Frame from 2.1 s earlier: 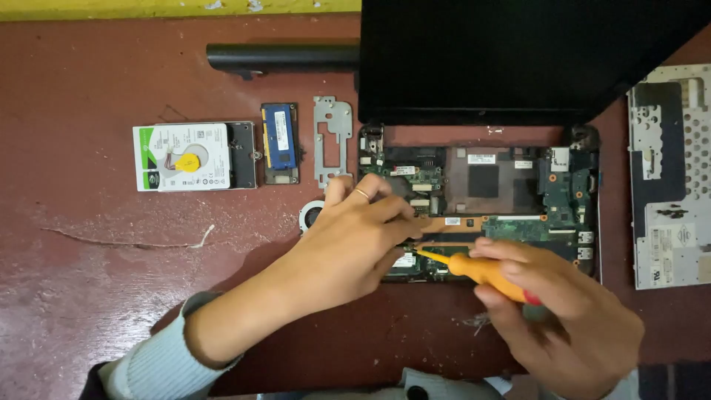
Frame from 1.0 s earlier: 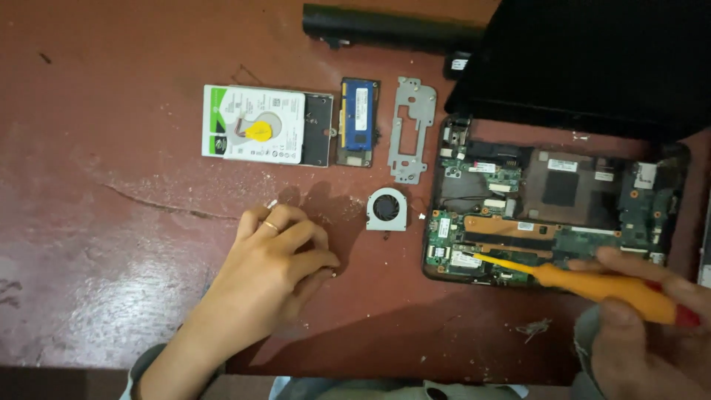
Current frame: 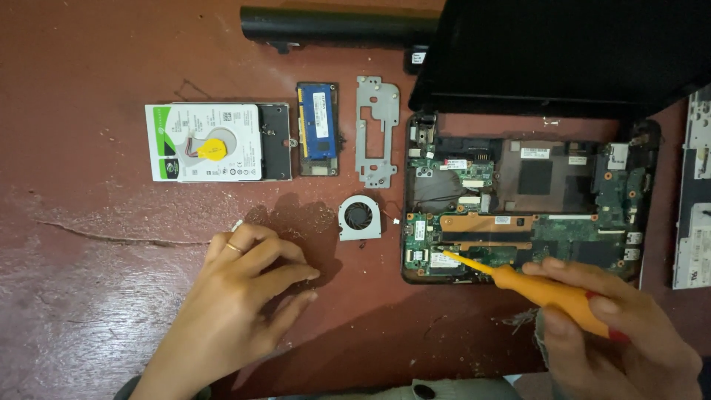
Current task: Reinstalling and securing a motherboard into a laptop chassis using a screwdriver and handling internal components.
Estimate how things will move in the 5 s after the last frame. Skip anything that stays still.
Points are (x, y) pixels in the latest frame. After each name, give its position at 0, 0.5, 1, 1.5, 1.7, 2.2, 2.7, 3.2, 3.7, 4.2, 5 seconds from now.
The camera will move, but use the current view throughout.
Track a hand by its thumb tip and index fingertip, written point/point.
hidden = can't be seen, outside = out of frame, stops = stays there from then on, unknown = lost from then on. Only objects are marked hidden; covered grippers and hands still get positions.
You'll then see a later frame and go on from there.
yellow screwdriver with red cap: (541, 291) (472, 310) (468, 311) (455, 297) (460, 300) (476, 306) (479, 314) (488, 292) (504, 286) (532, 278) (624, 260)
left hand: (315, 295)/(317, 277) (327, 298)/(329, 280) (473, 316)/(513, 313) (516, 297)/(493, 305) (467, 277)/(470, 262) (491, 288)/(483, 266) (518, 317)/(490, 309) (500, 306)/(512, 280) (491, 295)/(511, 272) (435, 270)/(445, 248) (296, 289)/(295, 291)
right hand: (552, 319)/(585, 289) (473, 359)/(470, 311) (487, 376)/(453, 344) (454, 313)/(475, 331) (512, 334)/(488, 292) (491, 343)/(496, 287) (539, 335)/(516, 317) (487, 328)/(515, 294) (529, 329)/(536, 279) (541, 305)/(559, 271) outside/(671, 267)

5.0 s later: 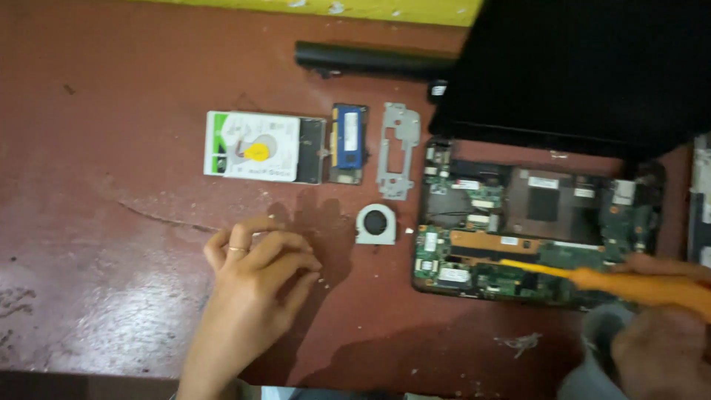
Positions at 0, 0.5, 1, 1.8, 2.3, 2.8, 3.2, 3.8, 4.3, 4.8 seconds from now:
yellow screwdriver with red cap: (628, 286) outside outside (683, 246) stops
left hand: (316, 270)/(316, 271) (326, 277)/(326, 279) (443, 307)/(446, 297) (460, 284)/(472, 250) (453, 273)/(488, 276) (453, 274)/(457, 280) (292, 233)/(362, 228) (277, 218)/(340, 219) (287, 280)/(281, 270) (325, 296)/(311, 269)

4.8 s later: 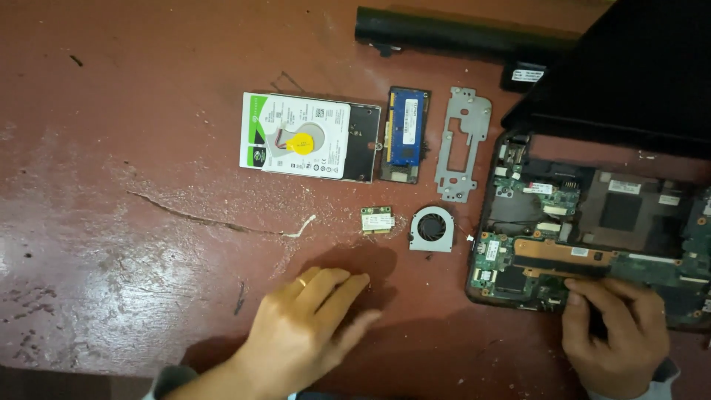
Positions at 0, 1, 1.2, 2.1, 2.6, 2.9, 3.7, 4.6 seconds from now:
copper heatsink plate with black strip: (561, 258) (561, 258) (561, 258) (561, 258) (561, 258) (563, 260) (511, 268) (311, 208)
left hand: (379, 311)/(363, 280) (364, 305)/(378, 289) (365, 292)/(379, 279) (363, 268)/(383, 236) (531, 295)/(561, 241) (547, 276)/(555, 239) (497, 288)/(504, 244) (289, 222)/(277, 181)
right hand: (577, 290)/(578, 283) (574, 294)/(577, 286) (575, 295)/(575, 286) (587, 293)/(580, 284) (623, 292)/(628, 272) (618, 301)/(618, 280) (634, 297)/(621, 284) (640, 285)/(634, 281)

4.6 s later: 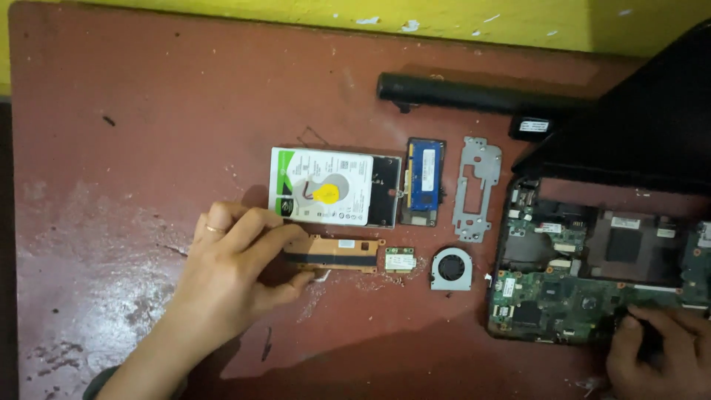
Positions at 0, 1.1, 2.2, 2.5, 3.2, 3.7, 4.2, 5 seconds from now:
narrow green circuit board: (507, 297) (507, 297) (507, 297) (507, 297) (507, 301) (507, 304) (500, 379) (488, 371)
left hand: (311, 270)/(300, 233) (533, 328)/(516, 323) (502, 317)/(507, 322) (499, 351)/(519, 291) (515, 296)/(510, 287) (503, 333)/(526, 280) outside/(515, 347) outside/(508, 340)
right hand: (640, 313)/(635, 309) (514, 366)/(522, 341) (550, 334)/(544, 325) (521, 333)/(525, 315) (520, 322)/(525, 321) (517, 322)/(523, 322) (506, 326)/(514, 312) (523, 321)/(520, 320)

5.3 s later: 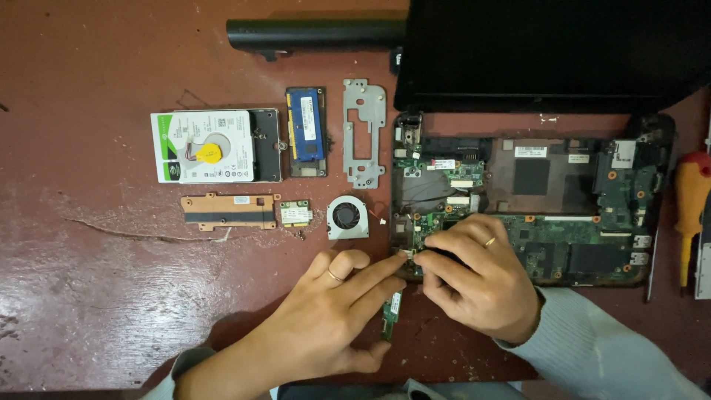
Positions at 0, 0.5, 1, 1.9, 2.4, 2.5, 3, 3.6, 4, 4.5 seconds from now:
yellow screwdriver with red cap: (691, 207) (691, 207) (691, 207) (691, 207) (691, 207) (691, 207) (691, 207) (691, 207) (691, 207) outside
narrow green circuit board: (392, 311) (392, 310) (392, 312) (264, 265) (258, 248) (259, 241) stops
left hand: (388, 344)/(401, 277) (391, 340)/(402, 274) (392, 344)/(398, 275) (265, 286)/(242, 233) (281, 255)/(216, 260) (283, 254)/(215, 265) (292, 268)/(206, 248) (406, 284)/(412, 277) (434, 284)/(417, 267) (443, 281)/(438, 219)
right hand: (425, 258)/(420, 260) (426, 255)/(419, 259) (411, 268)/(416, 258) (453, 251)/(435, 254) (442, 257)/(432, 257) (442, 256)/(432, 257) (461, 283)/(464, 270) (585, 287)/(588, 286) (691, 200)/outside outside

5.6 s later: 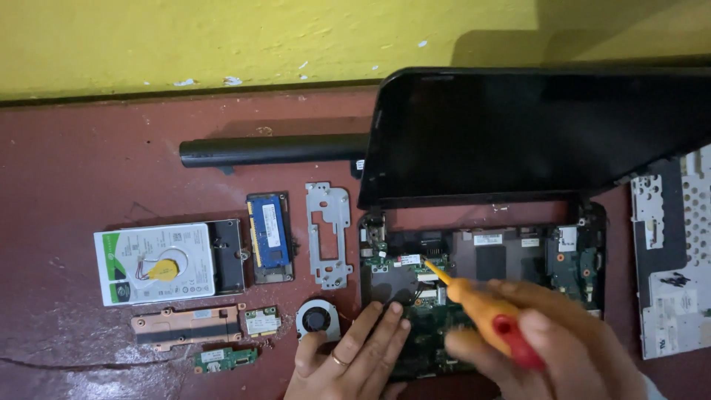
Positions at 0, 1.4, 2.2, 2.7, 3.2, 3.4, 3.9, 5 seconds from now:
yellow screwdriver with red cap: (484, 311) (489, 307) (502, 311) (493, 298) (488, 298) (500, 299) (531, 297) outside
left hand: (402, 373)/(406, 321) (472, 307)/(470, 291) (466, 302)/(478, 273) (482, 314)/(457, 284) (478, 315)/(481, 261) (470, 295)/(462, 275) (404, 270)/(415, 240) (409, 244)/(408, 244)
right hand: (448, 353)/(515, 306) (498, 390)/(480, 277) (495, 357)/(525, 260) (459, 331)/(500, 271) (480, 317)/(498, 253) (469, 335)/(490, 259) (509, 315)/(530, 256) (699, 309)/outside

